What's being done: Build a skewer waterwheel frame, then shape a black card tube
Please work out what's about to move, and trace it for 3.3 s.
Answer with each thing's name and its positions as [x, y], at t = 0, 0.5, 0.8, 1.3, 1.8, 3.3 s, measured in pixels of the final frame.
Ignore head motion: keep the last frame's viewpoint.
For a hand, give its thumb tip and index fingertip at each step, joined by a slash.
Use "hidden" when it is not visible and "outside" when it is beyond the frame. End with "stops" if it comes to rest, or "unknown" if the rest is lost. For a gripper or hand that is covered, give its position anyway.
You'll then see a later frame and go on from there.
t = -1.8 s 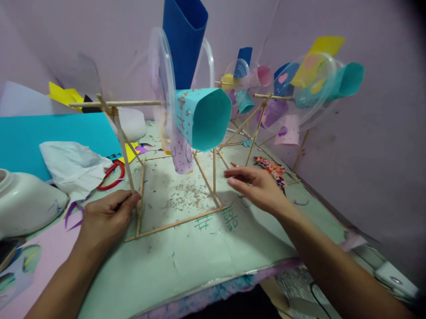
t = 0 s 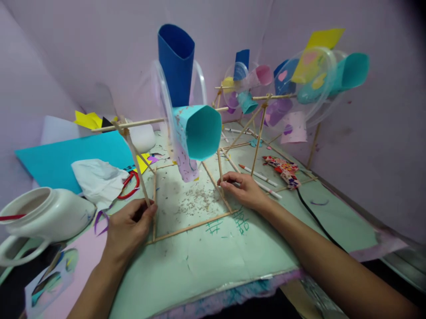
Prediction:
skewer waterwheel model with blue and teal cups: [186, 151] [189, 150] [190, 153] [185, 152] [172, 105] [179, 111]
left hand: [154, 207]/[153, 206] [152, 206]/[151, 206] [150, 205]/[152, 205] [149, 202]/[153, 206] [144, 149]/[147, 157] [165, 140]/[162, 142]
right hand: [222, 184]/[219, 186] [222, 183]/[220, 187] [221, 182]/[218, 185] [219, 180]/[216, 182] [207, 137]/[203, 141] [203, 133]/[201, 135]

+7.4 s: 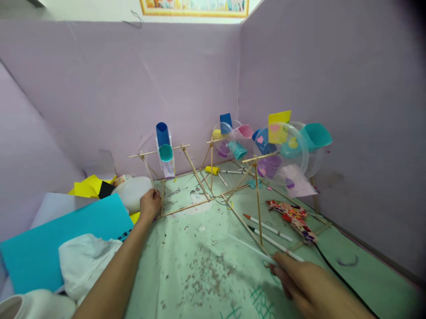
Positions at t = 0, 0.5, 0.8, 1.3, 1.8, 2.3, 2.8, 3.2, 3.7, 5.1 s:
skewer waterwheel model with blue and teal cups: [168, 168] [175, 168] [178, 167] [168, 174] [181, 169] [183, 166] [185, 165] [182, 166] [179, 168] [178, 166]
long translucent glue stick: [250, 248] [219, 242] [215, 237] stops
left hand: [158, 194]/[161, 197] [160, 194]/[163, 197] [160, 194]/[163, 198] [159, 196]/[162, 199] [161, 196]/[163, 200] [161, 196]/[164, 201] [161, 196]/[164, 201] [161, 195]/[163, 199] [162, 194]/[162, 193] [170, 141]/[167, 144]
right hand: [274, 275]/[266, 281] [231, 236]/[230, 240] [203, 180]/[203, 175] [199, 184]/[198, 186] stops

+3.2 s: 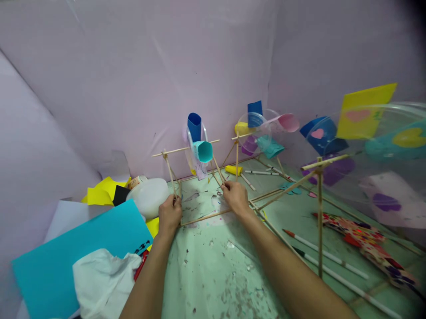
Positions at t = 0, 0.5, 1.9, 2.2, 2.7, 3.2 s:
left hand: [178, 199]/[181, 204] [179, 198]/[179, 197] [189, 138]/[186, 142] [184, 139]/[182, 142] [183, 142]/[182, 148] [184, 143]/[183, 149]
right hand: [223, 186]/[222, 188] [223, 186]/[222, 188] [224, 187]/[221, 188] [225, 187]/[222, 188] [225, 186]/[222, 188] [225, 176]/[223, 173]

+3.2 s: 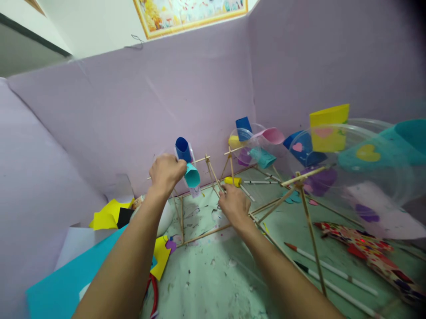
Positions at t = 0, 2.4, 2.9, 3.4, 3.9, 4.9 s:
left hand: [179, 165]/[179, 169] [165, 195]/[156, 184] [149, 173]/[152, 174] [153, 169]/[158, 170] [159, 178]/[158, 177] [176, 188]/[177, 190]
right hand: [222, 191]/[221, 187] [211, 171]/[214, 160] [205, 162]/[204, 160] [205, 164]/[201, 163] [206, 166]/[202, 163] [209, 173]/[206, 174]

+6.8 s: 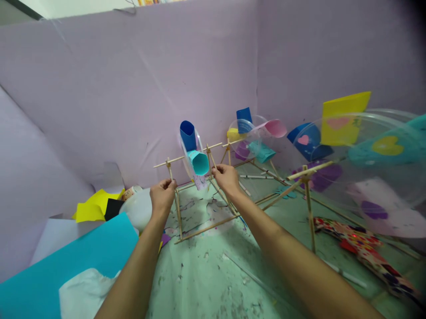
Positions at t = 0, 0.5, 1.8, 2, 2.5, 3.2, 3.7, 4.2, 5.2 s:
long translucent glue stick: [250, 276] [250, 276] [250, 276] [250, 276] [250, 276] [250, 276] [250, 276] [262, 274] [422, 255]
left hand: [175, 181]/[176, 181] [174, 183]/[175, 183] [180, 183]/[178, 182] [179, 184]/[177, 183] [177, 185]/[175, 184] [174, 190]/[171, 189] [179, 225]/[178, 218] outside outside
right hand: [214, 170]/[211, 170] [213, 172]/[213, 170] [219, 176]/[220, 172] [219, 176]/[219, 173] [218, 177]/[218, 174] [221, 184]/[223, 173] [223, 233]/[221, 206] outside outside

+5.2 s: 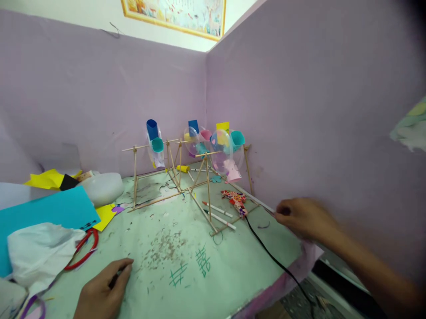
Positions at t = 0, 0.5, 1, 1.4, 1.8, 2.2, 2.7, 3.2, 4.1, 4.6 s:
clear plastic wheel with heart-decorated cups: [225, 151] [225, 151] [225, 151] [225, 151] [225, 151] [237, 187] [231, 159] [228, 144] [226, 141] [222, 147]

